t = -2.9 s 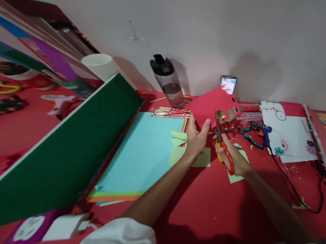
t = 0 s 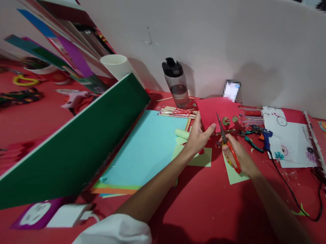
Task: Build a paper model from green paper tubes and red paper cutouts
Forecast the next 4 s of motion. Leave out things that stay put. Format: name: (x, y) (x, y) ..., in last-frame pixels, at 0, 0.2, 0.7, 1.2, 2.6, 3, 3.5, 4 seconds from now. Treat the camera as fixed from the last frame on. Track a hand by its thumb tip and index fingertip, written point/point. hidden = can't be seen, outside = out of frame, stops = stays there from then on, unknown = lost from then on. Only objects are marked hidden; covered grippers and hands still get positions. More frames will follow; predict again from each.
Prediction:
scissors with red and yellow handles: (225, 140) (225, 140) (225, 141) (228, 140) (230, 143) stops
left hand: (218, 121)/(211, 107) (218, 122)/(211, 108) (218, 122)/(212, 109) (221, 124)/(216, 108) (221, 127)/(220, 115) (221, 129)/(222, 111) (221, 130)/(221, 114) (221, 132)/(219, 123)
right hand: (219, 145)/(219, 144) (219, 146)/(219, 144) (219, 145)/(219, 144) (221, 148)/(222, 145) (225, 150)/(229, 145) (225, 152)/(230, 146) (225, 154)/(230, 146) (229, 156)/(231, 148)

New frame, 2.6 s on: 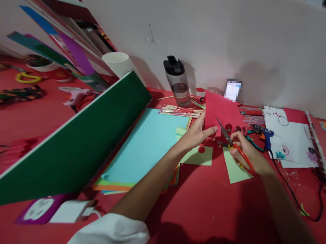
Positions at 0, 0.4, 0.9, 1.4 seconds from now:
left hand: (222, 126)/(221, 114) (222, 128)/(223, 110) (222, 129)/(223, 113) (222, 131)/(220, 122)
right hand: (225, 149)/(230, 145) (225, 151)/(231, 145) (226, 154)/(231, 146) (230, 155)/(232, 147)

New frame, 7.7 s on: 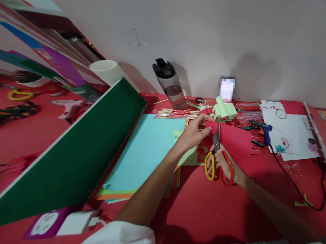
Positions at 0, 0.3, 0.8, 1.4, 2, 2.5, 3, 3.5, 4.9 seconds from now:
red paper sheet with cut edges: (236, 146) (236, 146) (236, 146) (235, 145) (236, 144) (236, 144) (236, 143) (235, 142) (233, 137)
left hand: (212, 129)/(212, 122) (212, 129)/(212, 123) (214, 129)/(213, 122) (215, 128)/(214, 122) (215, 129)/(214, 123) (215, 129)/(214, 122) (223, 129)/(216, 131) (221, 128)/(214, 134) (219, 129)/(214, 135)

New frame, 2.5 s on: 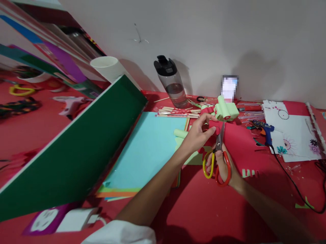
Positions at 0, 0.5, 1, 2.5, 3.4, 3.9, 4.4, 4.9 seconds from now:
red paper sheet with cut edges: (237, 144) (237, 143) (237, 142) (234, 137) stops
scissors with red and yellow handles: (219, 148) (220, 148) (220, 147) hidden (224, 143) (225, 143) stops
left hand: (217, 129)/(216, 122) (224, 128)/(218, 131) (222, 128)/(215, 134) (220, 128)/(215, 135) (219, 128)/(214, 134) (219, 128)/(214, 134) (219, 124)/(214, 133) (218, 126)/(213, 135)

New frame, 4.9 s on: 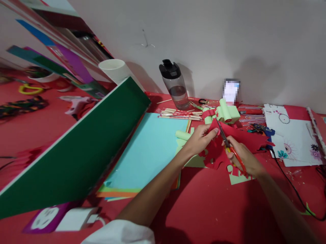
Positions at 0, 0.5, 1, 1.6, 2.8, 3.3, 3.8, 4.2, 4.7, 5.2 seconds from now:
left hand: (219, 128)/(215, 137) (220, 130)/(214, 139) (221, 131)/(213, 140) (216, 125)/(213, 121) (224, 125)/(219, 132) (221, 124)/(215, 131) (222, 127)/(214, 134) stops
right hand: (222, 152)/(223, 148) (222, 153)/(226, 149) (222, 152)/(227, 150) (230, 146)/(226, 146) (225, 150)/(222, 147) (224, 151)/(222, 149) (226, 155)/(226, 151) (224, 154)/(227, 151) (223, 152)/(227, 151) (222, 151)/(226, 150)

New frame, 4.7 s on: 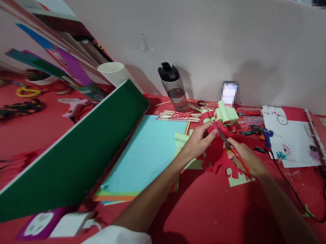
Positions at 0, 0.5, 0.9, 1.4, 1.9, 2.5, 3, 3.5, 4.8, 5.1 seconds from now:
red paper sheet with cut edges: (228, 146) (228, 146) (228, 146) (226, 150) stops
scissors with red and yellow handles: (228, 146) (228, 145) (228, 145) (228, 146) (233, 141) (241, 137) (245, 135) (225, 144) stops
small red paper cutout: hidden hidden hidden hidden (218, 136) (223, 143) (226, 139) (214, 127) stops
left hand: (219, 130)/(212, 136) (218, 129)/(211, 136) (219, 128)/(213, 136) (220, 131)/(213, 139) (221, 134)/(215, 141) (228, 144)/(218, 146) (229, 139)/(222, 148) (219, 127)/(215, 136) (220, 129)/(216, 139) (219, 129)/(216, 139)
right hand: (222, 154)/(225, 152) (220, 152)/(225, 151) (221, 151)/(224, 150) (222, 154)/(224, 150) (225, 148)/(228, 145) (226, 145)/(234, 137) (229, 140)/(237, 134) (221, 153)/(219, 148) (221, 151)/(222, 152) (221, 151)/(220, 150)

